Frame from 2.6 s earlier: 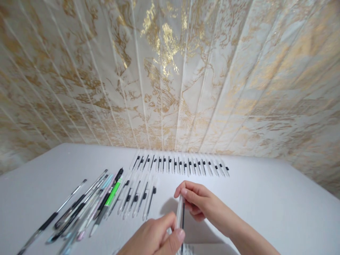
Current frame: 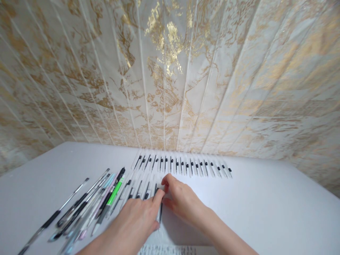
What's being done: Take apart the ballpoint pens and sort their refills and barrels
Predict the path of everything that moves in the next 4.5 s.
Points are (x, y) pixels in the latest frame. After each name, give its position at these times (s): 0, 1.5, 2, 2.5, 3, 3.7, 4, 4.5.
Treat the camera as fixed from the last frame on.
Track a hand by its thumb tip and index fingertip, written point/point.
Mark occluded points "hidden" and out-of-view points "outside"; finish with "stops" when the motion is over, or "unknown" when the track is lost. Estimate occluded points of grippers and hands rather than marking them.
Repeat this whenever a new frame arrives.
black ink refill: (161, 212) (165, 208) (163, 205) stops
small black pen end cap: hidden hidden hidden (166, 208) (162, 205) (163, 204) (162, 203) (163, 200)
left hand: (153, 219)/(158, 198) (155, 226)/(165, 194) (155, 220)/(164, 198) (144, 223)/(158, 199) (147, 217)/(156, 199) (149, 218)/(161, 197) (150, 218)/(162, 196) (154, 220)/(163, 200)
right hand: (169, 200)/(163, 187) (178, 193)/(166, 185) (178, 201)/(164, 191) (179, 205)/(169, 198) (172, 204)/(163, 191) (170, 207)/(164, 186) (172, 206)/(165, 186) (170, 203)/(163, 187)

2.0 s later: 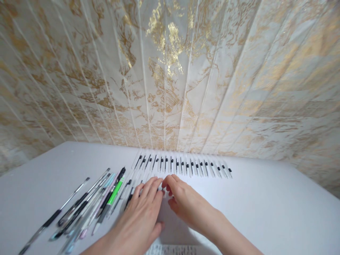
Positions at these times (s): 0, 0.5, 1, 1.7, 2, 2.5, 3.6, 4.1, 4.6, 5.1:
clear pen barrel: (159, 208) (156, 209) (157, 206) (157, 206) hidden hidden (157, 198) stops
black ink refill: (163, 205) (160, 202) (160, 201) (161, 201) (160, 201) (161, 203) (161, 196) stops
small black pen end cap: hidden (166, 208) (162, 205) (163, 203) (162, 203) (163, 200) stops
clear pen barrel: hidden hidden hidden hidden hidden hidden hidden hidden (185, 211) (183, 221)
black ink refill: hidden hidden hidden hidden hidden hidden hidden hidden (183, 213) (182, 223)
left hand: (155, 220)/(164, 198) (145, 222)/(158, 199) (148, 216)/(156, 198) (150, 218)/(161, 196) (151, 218)/(162, 196) (154, 219)/(163, 200) unknown
right hand: (179, 200)/(164, 190) (180, 205)/(169, 197) (173, 203)/(163, 191) (170, 206)/(164, 186) (172, 206)/(165, 186) (170, 202)/(163, 187) (206, 232)/(200, 222) (217, 232)/(213, 235) (197, 196)/(207, 214) (196, 200)/(208, 216)

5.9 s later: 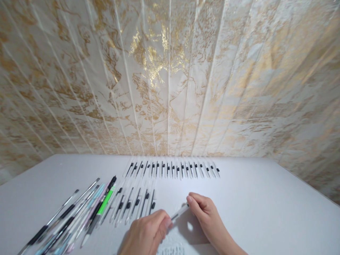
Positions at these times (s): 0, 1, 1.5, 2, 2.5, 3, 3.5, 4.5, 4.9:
clear pen barrel: (176, 216) (171, 209) (174, 214) (172, 223) (163, 220) (157, 218) (153, 205) stops
black ink refill: (175, 217) (170, 212) (177, 210) (175, 216) (201, 187) (161, 216) (156, 213) (159, 210) (159, 210)
small black pen end cap: (188, 204) (191, 190) hidden hidden hidden hidden hidden hidden hidden
left hand: (167, 218)/(168, 229) (169, 207)/(171, 224) (176, 218)/(177, 226) (163, 227)/(161, 231) unknown
right hand: (187, 196)/(199, 211) (191, 190)/(189, 194) (187, 194)/(183, 198) (182, 197)/(177, 205) (202, 169)/(199, 180) (171, 193)/(167, 184) (169, 221)/(160, 197) (164, 198)/(161, 197) (151, 237)/(146, 236)

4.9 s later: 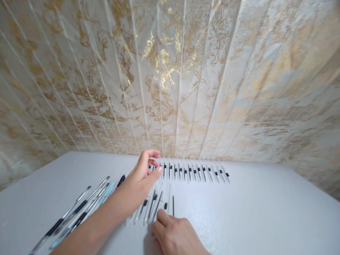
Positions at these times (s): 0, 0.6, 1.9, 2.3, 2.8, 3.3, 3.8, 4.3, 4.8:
clear pen barrel: (169, 202) (169, 202) (169, 202) (164, 212) stops
left hand: (158, 166)/(159, 157) (175, 210)/(176, 185) (151, 211)/(163, 185) (166, 224)/(171, 191) (160, 208)/(165, 190) (148, 225)/(155, 205) (152, 241)/(163, 220) outside/(168, 237) (155, 237)/(167, 240)
right hand: (159, 239)/(154, 238) (181, 199)/(176, 189) (183, 205)/(174, 199) (178, 204)/(171, 200) (178, 204)/(170, 201) (177, 212)/(171, 204) (179, 211)/(174, 205) (176, 212)/(170, 209) (178, 209)/(172, 205)

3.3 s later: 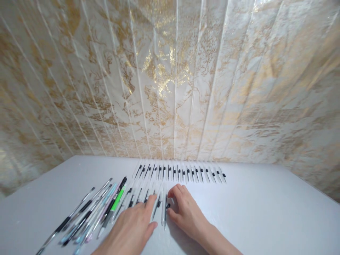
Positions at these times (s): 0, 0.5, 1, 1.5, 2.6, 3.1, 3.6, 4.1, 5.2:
small black pen end cap: (168, 205) (169, 204) (165, 206) (166, 207) (166, 212) (168, 213) (165, 214) stops
clear pen barrel with black grip: (67, 220) (67, 220) (67, 220) (67, 220) (67, 220) (91, 217) (120, 215) (154, 211) (175, 218)
black ink refill: hidden hidden hidden hidden hidden hidden hidden (154, 211) (175, 218)
left hand: (148, 221)/(155, 203) (151, 236)/(162, 217) (153, 249)/(166, 232) (154, 232)/(166, 235) (154, 228)/(167, 224) (104, 186)/(105, 186) unknown
right hand: (175, 210)/(170, 202) (177, 209)/(172, 203) (174, 210)/(168, 207) (176, 207)/(170, 203) (175, 205)/(171, 203) (176, 204)/(171, 202) (173, 201)/(172, 202) (172, 191)/(176, 208) (193, 198)/(200, 218)

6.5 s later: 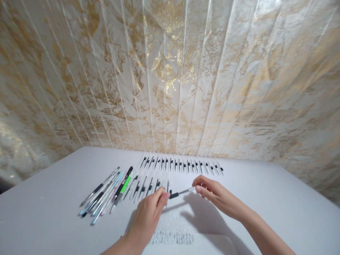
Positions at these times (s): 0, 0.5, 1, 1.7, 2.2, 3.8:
clear pen barrel with black grip: (181, 193) (183, 196) (217, 169) (171, 192) stops
black ink refill: (180, 193) (181, 197) (187, 200) (182, 200) (177, 193) (179, 202)
left hand: (168, 192)/(163, 208) (168, 193)/(164, 209) (176, 215)/(170, 227) (174, 212)/(171, 224) (174, 227)/(174, 225) (182, 176)/(179, 191)
right hand: (195, 187)/(197, 193) (192, 191)/(198, 200) (218, 163)/(218, 170) (188, 187)/(183, 193) (178, 183)/(180, 184) (177, 191)/(180, 185)

